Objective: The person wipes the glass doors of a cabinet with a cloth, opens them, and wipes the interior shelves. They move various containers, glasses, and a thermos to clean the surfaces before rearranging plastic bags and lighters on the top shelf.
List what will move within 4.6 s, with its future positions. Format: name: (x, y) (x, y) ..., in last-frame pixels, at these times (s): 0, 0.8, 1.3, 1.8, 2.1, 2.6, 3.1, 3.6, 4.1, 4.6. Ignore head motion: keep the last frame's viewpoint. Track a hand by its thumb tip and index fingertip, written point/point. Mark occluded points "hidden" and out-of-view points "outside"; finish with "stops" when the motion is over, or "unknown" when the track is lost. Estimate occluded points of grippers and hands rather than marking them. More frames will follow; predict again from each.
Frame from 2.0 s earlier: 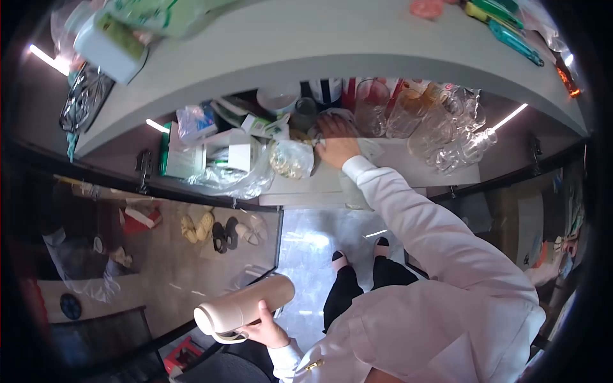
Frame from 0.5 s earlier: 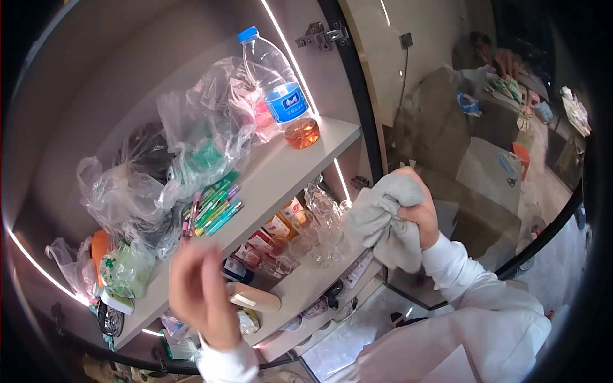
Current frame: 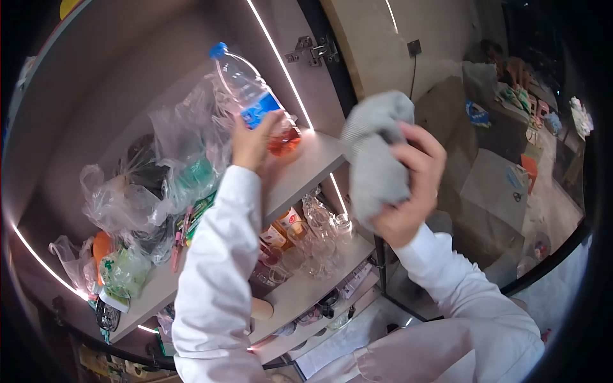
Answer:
gray cleaning cloth: (375, 158) (294, 143) (352, 189) (308, 141) (308, 146) (373, 189) (321, 155) (324, 199) (277, 153) (304, 221)
plastic bottle with blue label: (257, 103) (174, 107) (175, 108) (167, 110) (177, 112) (179, 111) (183, 119) (178, 115) (177, 111) (176, 110)
left hand: (275, 112)/(263, 110) (202, 104)/(188, 102) (204, 107)/(190, 105) (196, 105)/(178, 105) (203, 107)/(187, 106) (205, 106)/(187, 110) (203, 106)/(186, 108) (200, 106)/(182, 108) (204, 109)/(186, 106) (206, 108)/(187, 106)
right hand: (367, 174)/(385, 144) (260, 135)/(260, 129) (297, 140)/(308, 132) (261, 119)/(262, 117) (276, 133)/(272, 127) (355, 136)/(329, 126) (269, 138)/(276, 125) (288, 158)/(292, 142) (253, 151)/(253, 136) (263, 205)/(253, 194)

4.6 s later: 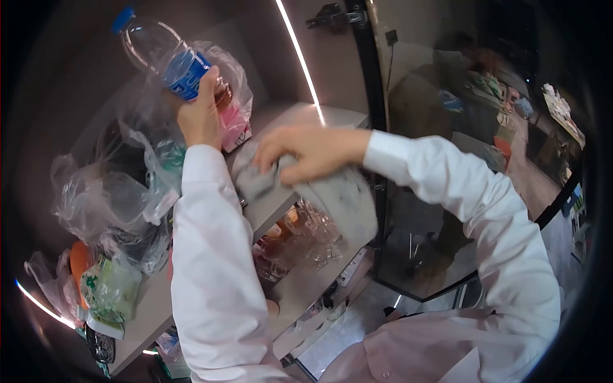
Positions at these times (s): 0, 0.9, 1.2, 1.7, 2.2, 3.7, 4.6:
gray cleaning cloth: (333, 193) (344, 178) (288, 161) (342, 187) (407, 227) (375, 215) (235, 167)
plastic bottle with blue label: (180, 67) (207, 84) (195, 80) (256, 66) (283, 68) stops
clear plastic bag with green contents: (165, 158) (165, 158) (165, 158) (165, 158) (162, 139) (208, 91) (208, 91)
clear plastic bag with dark contents: (103, 190) (103, 190) (103, 190) (103, 190) (103, 190) (114, 167) (78, 177)
left hand: (217, 67)/(187, 71) (214, 76)/(220, 97) (208, 80)/(211, 97) (297, 81)/(256, 78) (253, 145)/(256, 81) (149, 180)/(135, 142) (83, 192)/(60, 195)
right hand: (286, 180)/(269, 170) (289, 154)/(273, 145) (245, 146)/(242, 144) (359, 183)/(360, 182) (415, 201)/(408, 205) (374, 172)/(367, 178) (173, 148)/(165, 141)

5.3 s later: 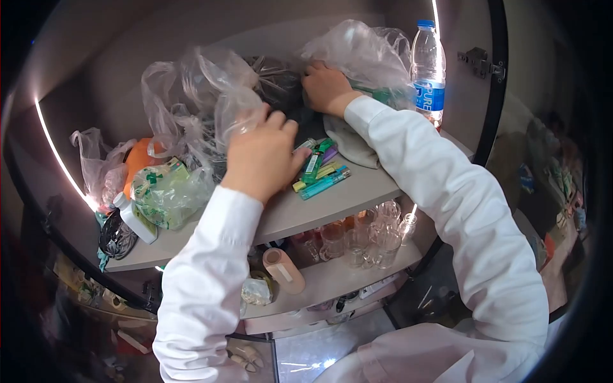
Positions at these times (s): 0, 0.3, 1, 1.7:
clear plastic bag with dark contents: (225, 94) (225, 81) stops
left hand: (298, 146)/(288, 123) (266, 122)/(246, 79) (244, 121)/(234, 80) (242, 121)/(232, 83)
right hand: (309, 91)/(309, 83) (305, 106)/(306, 103) (305, 109)/(313, 100) (301, 94)/(307, 82)

